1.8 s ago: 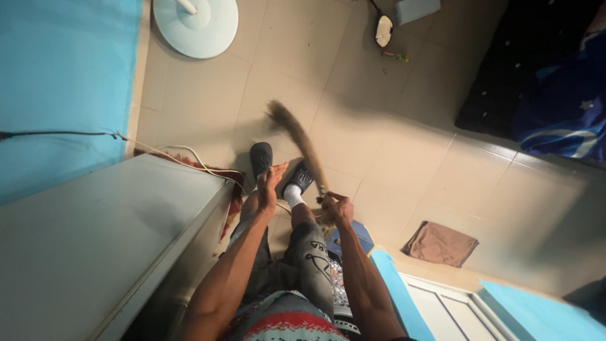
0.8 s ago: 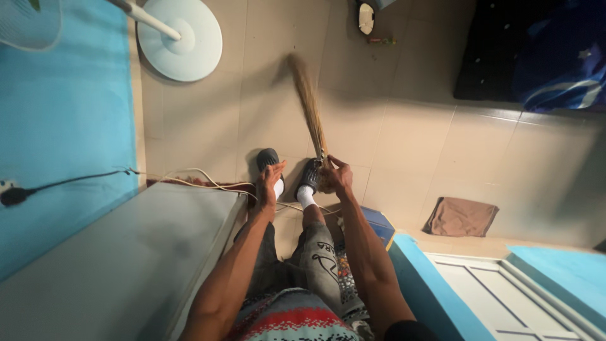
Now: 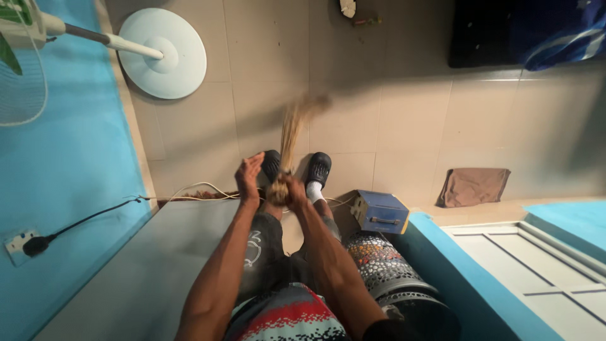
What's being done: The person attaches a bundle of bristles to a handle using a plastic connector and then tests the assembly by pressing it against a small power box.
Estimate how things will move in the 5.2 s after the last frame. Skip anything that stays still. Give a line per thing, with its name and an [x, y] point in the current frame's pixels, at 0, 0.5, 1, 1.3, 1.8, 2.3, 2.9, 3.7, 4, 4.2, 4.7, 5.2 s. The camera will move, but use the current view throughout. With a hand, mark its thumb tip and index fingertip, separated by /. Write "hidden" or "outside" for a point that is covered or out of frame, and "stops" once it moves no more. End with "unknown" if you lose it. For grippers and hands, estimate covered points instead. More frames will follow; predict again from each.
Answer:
straw hand broom: [289, 147] [327, 134] [321, 113] [360, 141] [342, 111] [368, 148] [387, 153] [382, 138] [366, 141] [364, 109] [393, 138] [409, 111]
left hand: [243, 160]/[259, 155] [263, 153]/[278, 151] [277, 150]/[289, 149] [299, 147]/[310, 147] [308, 149]/[318, 150] [327, 148]/[335, 150] [342, 144]/[348, 147] [359, 125]/[361, 135] [359, 121]/[361, 132] [356, 115]/[359, 127] [365, 103]/[366, 116] [385, 106]/[385, 118]
right hand: [281, 176]/[279, 178] [307, 187]/[313, 175] [310, 154]/[313, 143] [334, 188]/[338, 178] [328, 159]/[336, 147] [340, 177]/[343, 171] [350, 193]/[364, 184] [343, 172]/[359, 167] [336, 164]/[341, 160] [341, 135]/[344, 130] [363, 155]/[362, 152] [376, 146]/[385, 142]

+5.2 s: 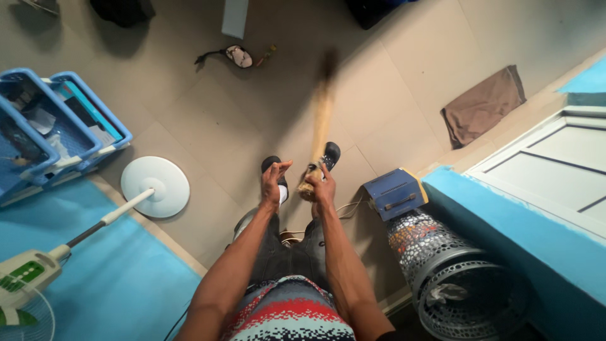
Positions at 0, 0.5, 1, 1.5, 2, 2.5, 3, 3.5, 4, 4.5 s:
straw hand broom: [320, 128] [311, 120] [360, 120] [330, 111] [317, 82] [318, 94] [345, 123] [394, 154] [433, 165] [471, 167]
left hand: [273, 163]/[288, 163] [289, 158]/[303, 158] [311, 149]/[323, 149] [312, 142]/[324, 143] [287, 130]/[301, 130] [288, 122]/[303, 123] [333, 122]/[346, 129] [427, 140]/[424, 151] [484, 162]/[474, 169] [534, 159]/[520, 171]
right hand: [308, 178]/[320, 164] [313, 169]/[322, 153] [345, 156]/[353, 145] [328, 161]/[338, 146] [312, 110]/[313, 106] [327, 125]/[318, 118] [367, 145]/[362, 132] [444, 171]/[418, 160] [479, 196]/[473, 183] [514, 199]/[508, 186]

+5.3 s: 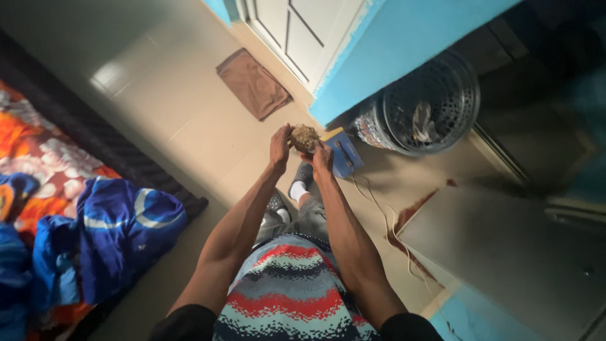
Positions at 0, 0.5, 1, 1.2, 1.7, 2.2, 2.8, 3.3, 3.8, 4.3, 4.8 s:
straw hand broom: [303, 137] [318, 122] [327, 107] [327, 107] [319, 114] stops
left hand: [284, 124]/[295, 128] [306, 102]/[314, 106] [326, 89]/[331, 98] [324, 94]/[329, 99] [307, 114]/[322, 117] [299, 153]/[320, 155] [333, 174]/[354, 170] [368, 198]/[384, 192] [377, 197]/[392, 195] [366, 195]/[378, 198] [357, 184]/[366, 186]
right hand: [315, 140]/[308, 138] [328, 124]/[324, 121] [341, 113]/[344, 107] [340, 113]/[344, 108] [345, 130]/[348, 124] [347, 169]/[344, 159] [385, 181]/[378, 169] [413, 198]/[404, 188] [418, 209]/[412, 198] [407, 216]/[401, 205] [389, 202]/[381, 195]

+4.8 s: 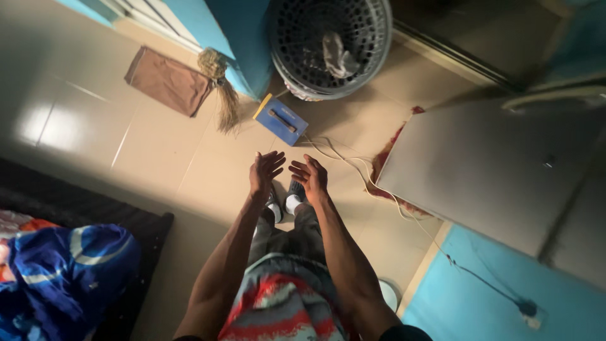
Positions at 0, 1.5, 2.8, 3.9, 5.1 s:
blue and yellow power box: [281, 120] [277, 118] [302, 177] [357, 239] [406, 250]
left hand: [256, 154]/[276, 152] [267, 130]/[279, 126] [292, 187]/[308, 181] [348, 248]/[364, 243] [400, 259]/[412, 256]
right hand: [309, 160]/[304, 155] [284, 122]/[284, 120] [311, 182]/[309, 183] [363, 239]/[360, 235] [409, 255]/[406, 250]

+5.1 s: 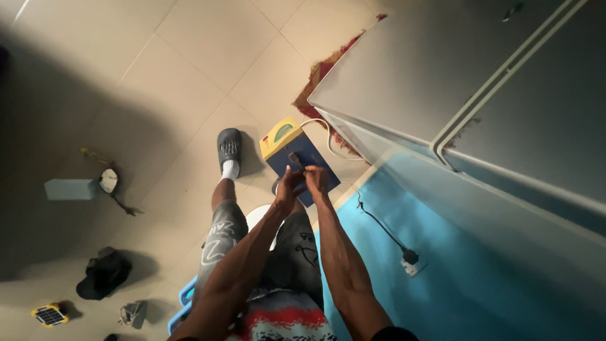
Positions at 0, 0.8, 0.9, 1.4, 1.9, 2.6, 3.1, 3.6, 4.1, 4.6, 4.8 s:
blue and yellow power box: [299, 162] [308, 158] [309, 158] [306, 155] [317, 156] stops
white power cord: [329, 140] [329, 140] [329, 140] [329, 140] [329, 140] [329, 140] [329, 140] [329, 140] [296, 173] [296, 170] [297, 167]
left hand: [287, 168]/[305, 171] [300, 161]/[310, 167] [299, 160]/[309, 165] [301, 156]/[309, 161] [311, 154]/[318, 159] [313, 152]/[319, 155] [310, 149]/[315, 152] [303, 159]/[304, 159] [317, 168]/[314, 170] [320, 171]/[321, 171] [321, 174]/[322, 172]
right hand: [305, 172]/[304, 167] [309, 165]/[311, 166] [308, 164]/[311, 165] [306, 162]/[308, 162] [315, 160]/[317, 161] [318, 157]/[320, 157] [316, 154]/[317, 154] [326, 176]/[327, 173] [309, 182]/[307, 180] stops

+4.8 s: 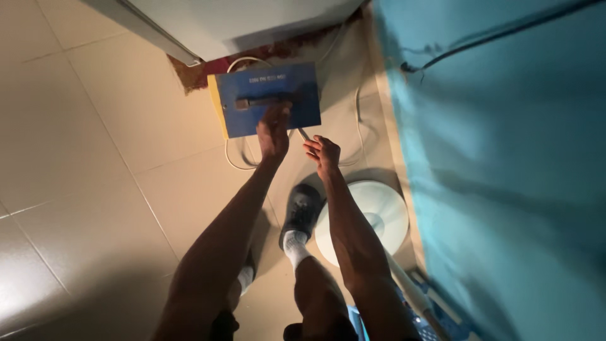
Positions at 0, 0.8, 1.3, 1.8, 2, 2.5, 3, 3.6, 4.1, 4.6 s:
blue and yellow power box: [266, 99] [266, 103] [265, 105] [265, 104] [260, 103] [257, 99] [255, 93] [256, 95] stops
white power cord: [305, 136] [296, 128] [302, 134] [292, 133] [294, 144] [301, 137] [341, 116] [291, 135] [278, 166] [278, 166]
left hand: [286, 113]/[288, 109] [298, 99]/[289, 84] [284, 104]/[277, 87] [283, 98]/[273, 96] [279, 97]/[268, 100] [275, 90]/[264, 90] [276, 86]/[264, 80] [281, 94]/[268, 75] [246, 79]/[238, 77] [209, 125]/[219, 120]
right hand: [320, 137]/[314, 137] [291, 133]/[300, 131] [309, 129]/[311, 126] [289, 131]/[294, 130] [295, 133]/[297, 132] [296, 126]/[299, 130] [336, 118]/[337, 117] [286, 130]/[292, 132] [306, 118]/[304, 123] [305, 117]/[306, 108]

